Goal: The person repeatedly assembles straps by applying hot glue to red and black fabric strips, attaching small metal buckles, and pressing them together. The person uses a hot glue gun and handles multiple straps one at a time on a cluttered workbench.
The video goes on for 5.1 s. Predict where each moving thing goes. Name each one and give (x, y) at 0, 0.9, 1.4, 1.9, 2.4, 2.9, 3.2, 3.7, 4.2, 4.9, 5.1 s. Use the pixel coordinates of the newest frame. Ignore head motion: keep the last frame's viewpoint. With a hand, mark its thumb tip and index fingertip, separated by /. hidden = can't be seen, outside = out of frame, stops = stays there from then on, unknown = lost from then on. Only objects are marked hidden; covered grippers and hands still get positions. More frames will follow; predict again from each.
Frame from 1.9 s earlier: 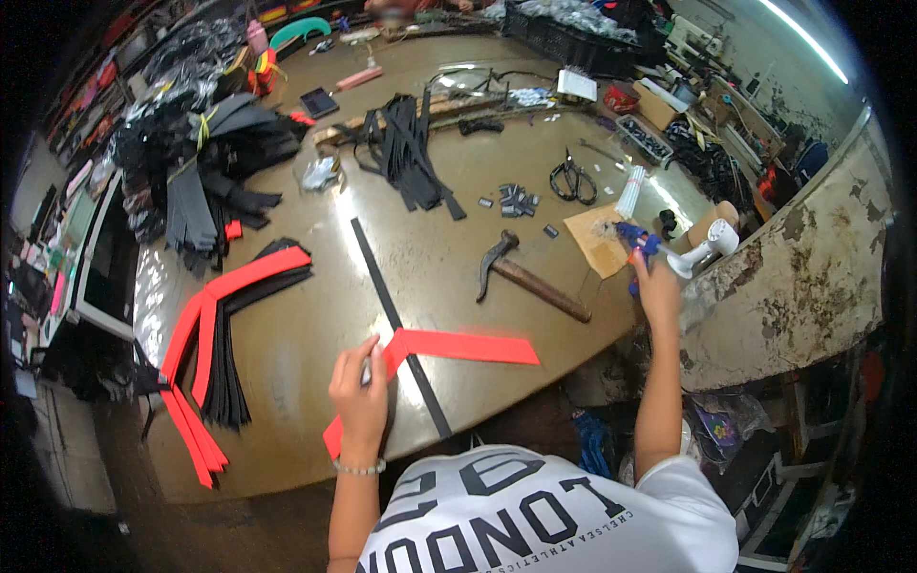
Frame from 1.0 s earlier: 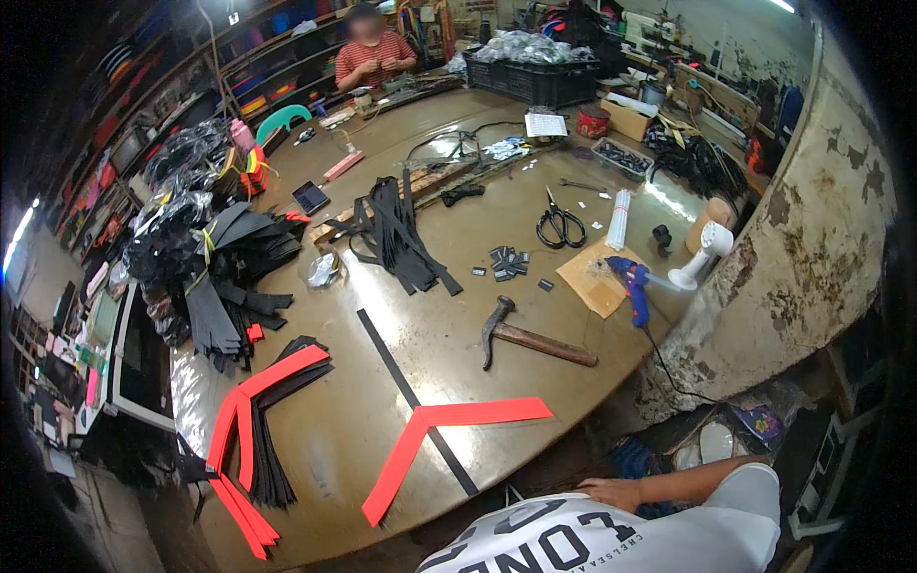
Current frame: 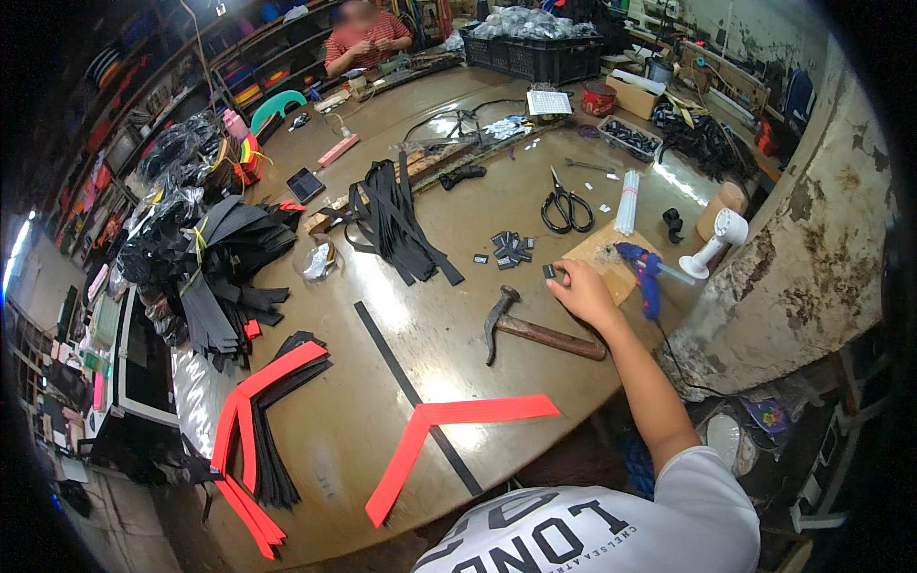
wooden-handled hammer: (534, 331) (534, 331) (534, 331) (534, 331) (534, 331) (534, 331) (534, 331) (534, 331) (534, 331) (473, 409) (479, 422)
red V-shaped fabric strap: (426, 414) (426, 414) (436, 420) (437, 420) (436, 419) (452, 422) (449, 419) (445, 416) (446, 414) (436, 425) (434, 426)
narrow black fabric strip: (413, 395) (413, 395) (413, 395) (423, 411) (425, 407) (417, 395) (419, 386) (416, 390) (415, 386) (409, 374) (409, 374)
small dark folded tag: (549, 271) (506, 329) (447, 428) (445, 423) (444, 422) (449, 422) (448, 420) (451, 417) hidden hidden hidden
bunch of black-and-white labels: hidden (383, 498) (425, 457) (424, 454) (423, 452) (419, 437) (424, 441) (435, 442) (429, 448) (422, 456) (426, 458)
left hand: (457, 495)/(457, 490) (398, 480)/(394, 475) (436, 442)/(427, 433) (477, 501)/(472, 475) (444, 443)/(434, 437) (445, 428)/(425, 420) (445, 428)/(427, 414) (444, 429)/(433, 408) (446, 430)/(435, 406) (425, 447)/(416, 434) (432, 447)/(420, 438)
right hand: (553, 283)/(558, 271) (513, 328)/(511, 318) (456, 427)/(450, 418) (450, 419)/(446, 404) (451, 420)/(447, 408) (431, 410)/(428, 395) (427, 390)/(430, 382) (486, 433)/(457, 421) (488, 433)/(452, 420) (496, 430)/(516, 417) (497, 440)/(515, 425)

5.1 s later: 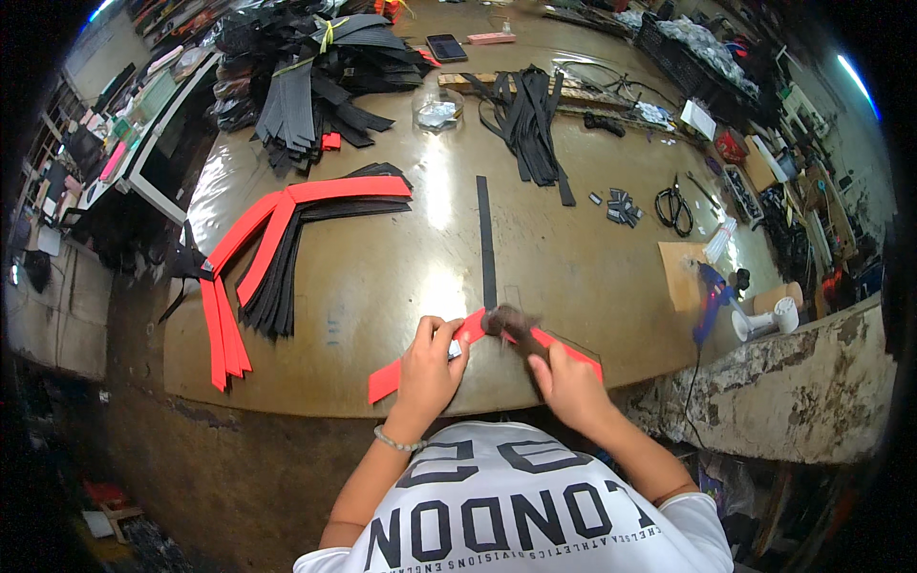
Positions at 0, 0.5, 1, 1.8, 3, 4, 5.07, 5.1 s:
blue hot glue gun: (715, 291) (715, 291) (715, 291) (715, 291) (583, 278) (680, 267) (706, 289) (706, 289)
wooden-handled hammer: (524, 340) (624, 275) stops
red V-shaped fabric strap: (480, 322) (502, 320) (489, 325) (489, 317) (495, 298) stops
narrow black fabric strip: (487, 258) (531, 272) (497, 290) (493, 342) (500, 322) stops
bunch of black-and-white labels: (454, 350) (451, 347) (449, 328) (471, 326) (469, 332) (451, 322) (464, 331) (463, 334)
left hand: (468, 341)/(459, 327) (475, 328)/(475, 329) (474, 319)/(468, 309) (482, 321)/(487, 300) (481, 322)/(482, 308) (471, 313)/(468, 294) (443, 290)/(464, 265) (441, 289)/(463, 265)
right hand: (531, 366)/(550, 361) (539, 317)/(533, 298) (488, 323)/(490, 328) (500, 340)/(494, 327) (573, 293)/(589, 257) (675, 274)/(680, 273) (502, 341)/(500, 329) (501, 346)/(501, 333)

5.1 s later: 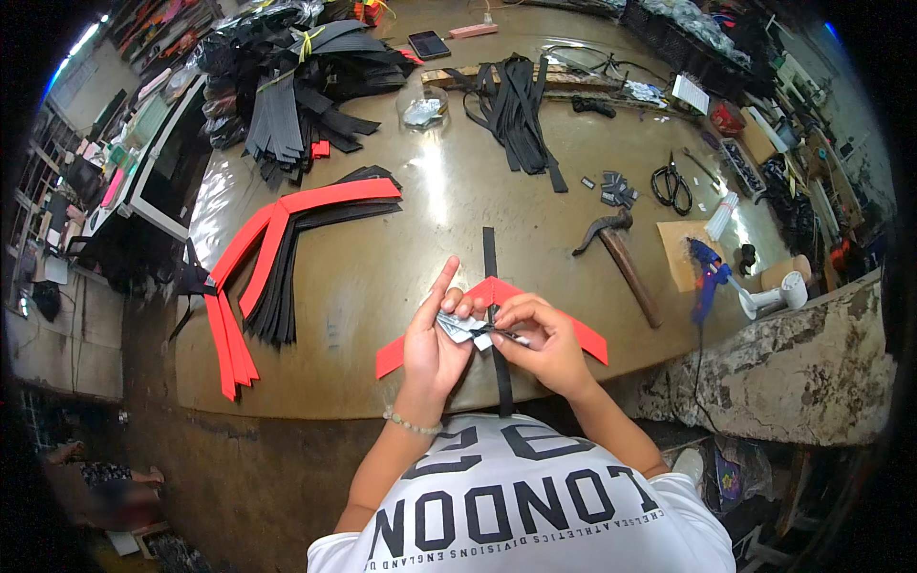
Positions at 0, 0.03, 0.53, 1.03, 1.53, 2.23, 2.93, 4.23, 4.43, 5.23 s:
wooden-handled hammer: (620, 258) (620, 258) (620, 258) (620, 258) (620, 258) (620, 258) (620, 258) (620, 258) (616, 252) (569, 269)
narrow black fabric strip: (499, 358) (499, 358) (499, 358) (499, 358) (499, 358) (499, 358) (499, 358) (488, 233) (483, 237) (488, 245)
bunch of black-and-white labels: (460, 327) (459, 329) (450, 361) (471, 339) (466, 342) (455, 345) (465, 303) hidden hidden (468, 306)
black-and-white fabric label: (502, 332) (507, 338) (512, 353) (519, 303) (511, 326) (501, 331) (487, 296) hidden hidden (485, 293)
left hand: (435, 287)/(456, 260) (434, 286)/(455, 261) (393, 291)/(406, 268) (506, 327)/(507, 312) (505, 333)/(499, 329) (492, 331)/(492, 330) (481, 299)/(468, 296) (497, 303)/(493, 281) (490, 299)/(488, 276) (467, 309)/(465, 296)
right hand: (497, 334)/(494, 323) (496, 339)/(495, 326) (550, 345)/(546, 338) (511, 337)/(513, 322) (526, 337)/(514, 319) (511, 330)/(505, 327) (494, 295)/(506, 294) (518, 216)/(520, 198) (620, 254)/(637, 243) (581, 267)/(586, 274)

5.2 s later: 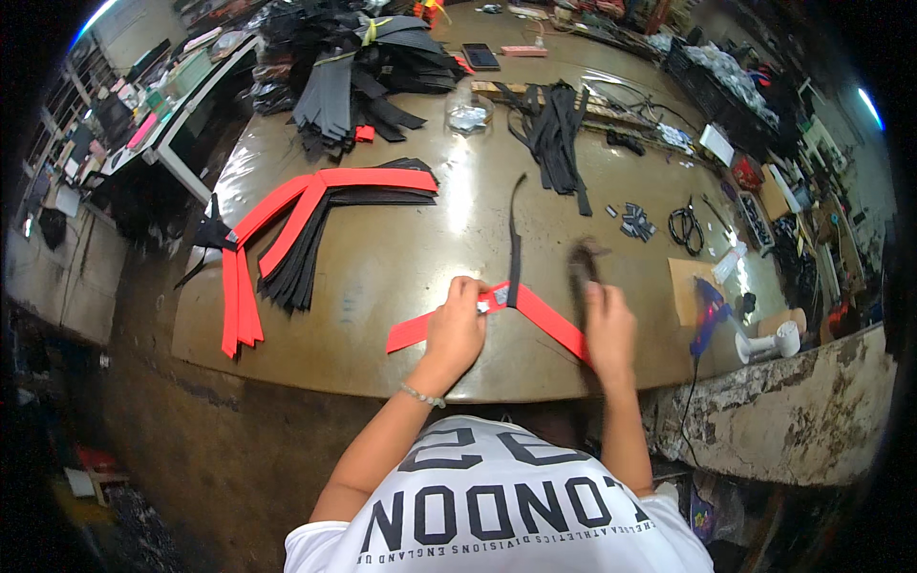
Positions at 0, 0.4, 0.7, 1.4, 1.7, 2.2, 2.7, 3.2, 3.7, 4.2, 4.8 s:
blue hot glue gun: (711, 307) (711, 307) (711, 307) (711, 307) (711, 307) (711, 307) (711, 307) (711, 307) (711, 307) (561, 295) (551, 270)
wooden-handled hammer: (587, 282) (664, 311) (659, 312) (660, 304) stops
red V-shaped fabric strap: (510, 295) (457, 164) (219, 239) (231, 242) stops
narrow black fabric strip: (514, 251) (467, 144) (207, 219) (211, 232) stops
bunch of black-and-white labels: (483, 307) (415, 165) (420, 225) (435, 367) (456, 368) (474, 337) (477, 386) stops
black-and-white fabric label: (502, 297) (450, 168) (211, 248) (225, 256) stops
narrow black fabric strip: hidden hidden hidden (573, 147) (590, 156) (543, 256) (502, 269) (496, 284) stops
left hand: (482, 308)/(482, 296) (431, 168)/(423, 166) (203, 257)/(202, 255) (464, 369)/(466, 361) (484, 365)/(488, 364) (507, 336)/(502, 343) (494, 385)/(487, 379) (498, 399)/(498, 382) (500, 406)/(500, 388) stops
right hand: (595, 286)/(598, 295) (660, 317)/(674, 323) (659, 321)/(672, 323) (579, 211)/(586, 215) (603, 206)/(597, 206) (523, 324)/(503, 325) (507, 197)/(511, 199) (497, 223)/(502, 212) (716, 338)/(727, 353) (566, 311)/(577, 274) (555, 286)/(562, 256)

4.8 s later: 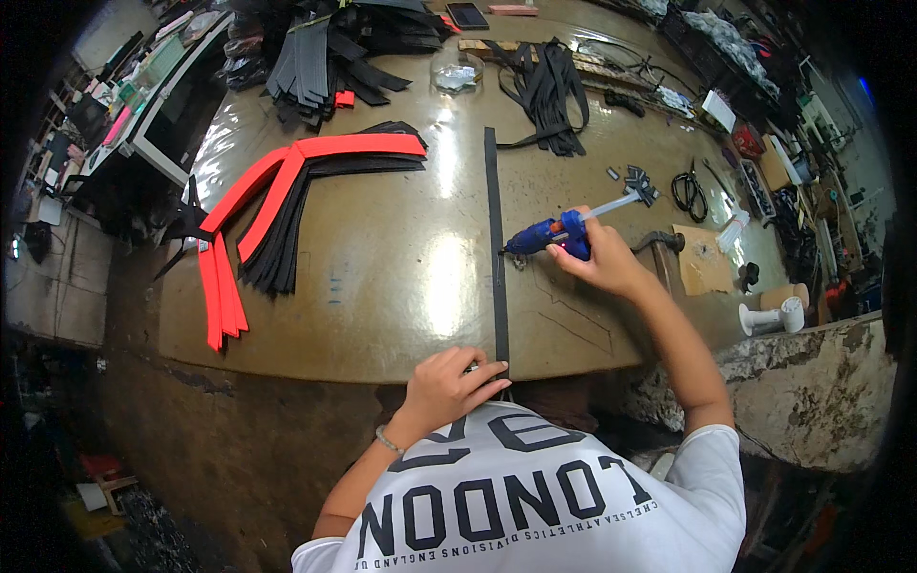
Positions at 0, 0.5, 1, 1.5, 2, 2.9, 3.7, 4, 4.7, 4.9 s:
blue hot glue gun: (552, 236) (724, 266) (723, 273) (723, 273) (723, 273) (719, 274) (551, 237) (554, 272) (724, 282) (724, 282)
bunch of black-and-white labels: (471, 367) (323, 242) (281, 165) (420, 245) (455, 285) (475, 293) (474, 287) (471, 285) (463, 295) (459, 300)
red V-shaped fabric strap: (299, 149) (299, 149) (298, 130) (519, 206) (496, 270) (496, 271) (498, 270) (497, 269) (492, 278) (490, 281)
left hand: (503, 382)/(500, 368) (345, 220)/(331, 206) (303, 146)/(282, 140) (479, 225)/(463, 212) (481, 275)/(465, 276) (477, 291)/(493, 274) (487, 279)/(481, 268) (485, 278)/(480, 268) (480, 287)/(477, 275) (476, 292)/(474, 281)
right hand: (557, 254)/(563, 222) (717, 271)/(717, 284) (693, 296)/(705, 297) (561, 247)/(556, 211) (519, 284)/(521, 273) (721, 291)/(740, 312) (550, 252)/(566, 224) (549, 288)/(568, 253) (689, 257)/(691, 259) (604, 177)/(609, 176)

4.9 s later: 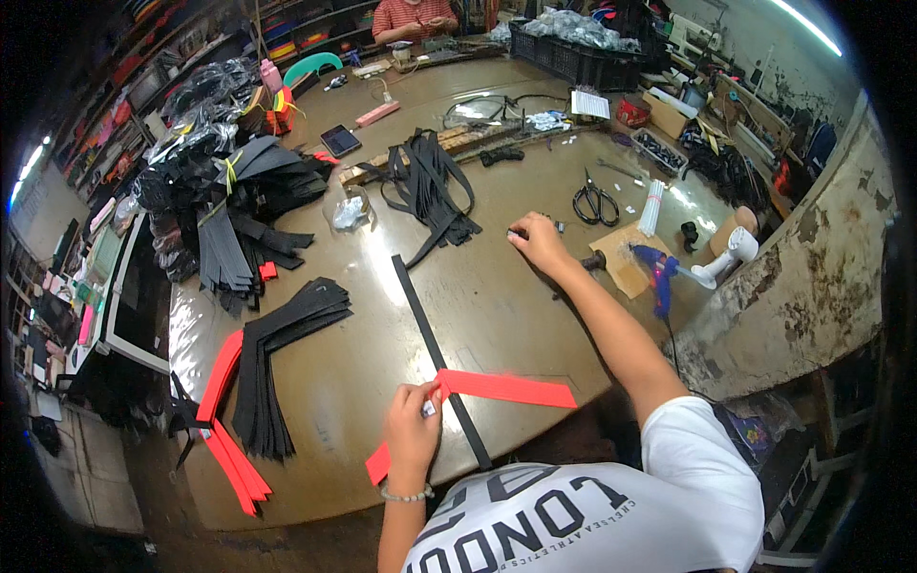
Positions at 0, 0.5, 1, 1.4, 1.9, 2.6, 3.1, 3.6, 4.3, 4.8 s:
wooden-handled hammer: (590, 265) (590, 265) (590, 265) (590, 265) (590, 265) (590, 265) (590, 265) (590, 265) (590, 265) (425, 393)
bunch of black-and-white labels: (428, 408) (414, 413) (396, 411) (417, 397) (419, 397) (428, 398) (431, 398) (438, 400) (426, 409) (419, 415)
narrow black fabric strip: (437, 358) (437, 358) (437, 358) (437, 358) (437, 358) (434, 359) (433, 343) (429, 344) stops
small dark folded tag: (514, 233) (457, 357) (424, 396) (438, 385) stops
left hand: (440, 396)/(434, 388) (433, 391)/(428, 386) (419, 395)/(417, 395) (438, 390)/(426, 379) (441, 388)/(429, 383) (443, 388)/(437, 378) (446, 389)/(439, 379) (449, 390)/(439, 370) (435, 393)/(432, 379) (430, 401)/(425, 391)
right hand: (509, 237)/(514, 233) (469, 367)/(462, 357) (484, 381)/(485, 373) (486, 384)/(485, 378) (486, 392)/(484, 383) (478, 406)/(455, 400) (446, 367)/(445, 364) (467, 382)/(449, 373) (547, 316)/(548, 285) (479, 380)/(496, 373)

